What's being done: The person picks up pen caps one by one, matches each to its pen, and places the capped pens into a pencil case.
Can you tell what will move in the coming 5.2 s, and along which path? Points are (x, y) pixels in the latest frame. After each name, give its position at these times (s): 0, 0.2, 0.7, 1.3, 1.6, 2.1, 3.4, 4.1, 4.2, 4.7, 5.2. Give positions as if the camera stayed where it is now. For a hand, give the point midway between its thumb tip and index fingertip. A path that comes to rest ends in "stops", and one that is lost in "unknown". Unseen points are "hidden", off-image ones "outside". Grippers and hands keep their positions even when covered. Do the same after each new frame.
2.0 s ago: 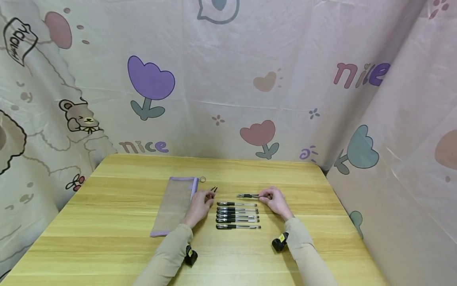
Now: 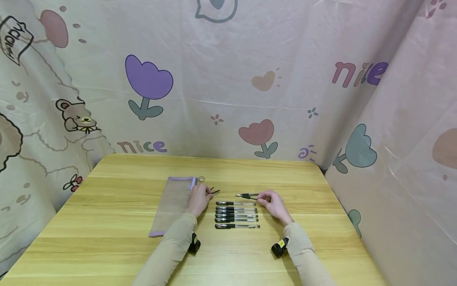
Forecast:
black gel pen: (251, 198) (251, 198) (252, 197) (252, 197) (252, 195) (248, 195) (242, 195) (239, 195) stops
clear pen cap with black clip: (215, 192) (215, 192) (212, 190) (215, 189) (217, 192) (220, 195) stops
left hand: (207, 196) (206, 197) (205, 195) (207, 194) (210, 195) (213, 196) (217, 197) stops
right hand: (254, 202) (254, 202) (256, 201) (255, 200) (254, 199) (250, 198) (244, 197) (242, 196) stops

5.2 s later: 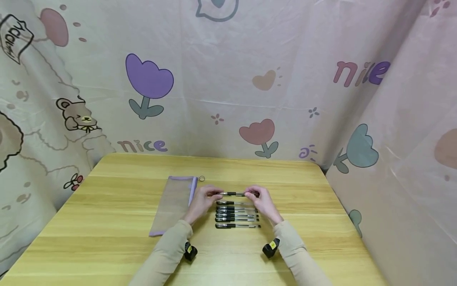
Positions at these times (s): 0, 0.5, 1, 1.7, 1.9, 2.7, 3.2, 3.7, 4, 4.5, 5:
left hand: (218, 196) (215, 193) (218, 195) (213, 191) (207, 190) (204, 191) (204, 191) (205, 189) (206, 187) stops
right hand: (240, 196) (246, 195) (247, 199) (254, 195) stops

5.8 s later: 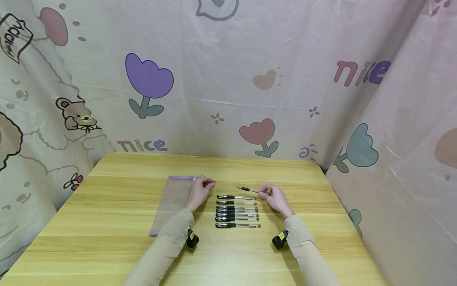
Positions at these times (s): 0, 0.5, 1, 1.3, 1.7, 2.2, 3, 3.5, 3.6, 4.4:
black gel pen: (252, 191) (250, 188) (247, 187) (246, 187) (244, 187) (244, 188) (241, 190) stops
clear pen cap with black clip: (214, 184) (215, 184) (221, 187) (222, 187) stops
left hand: (210, 184) (208, 183) (212, 187) (213, 188) (215, 189) (215, 190) (218, 191) stops
right hand: (255, 195) (253, 192) (250, 190) (248, 190) (247, 191) stops

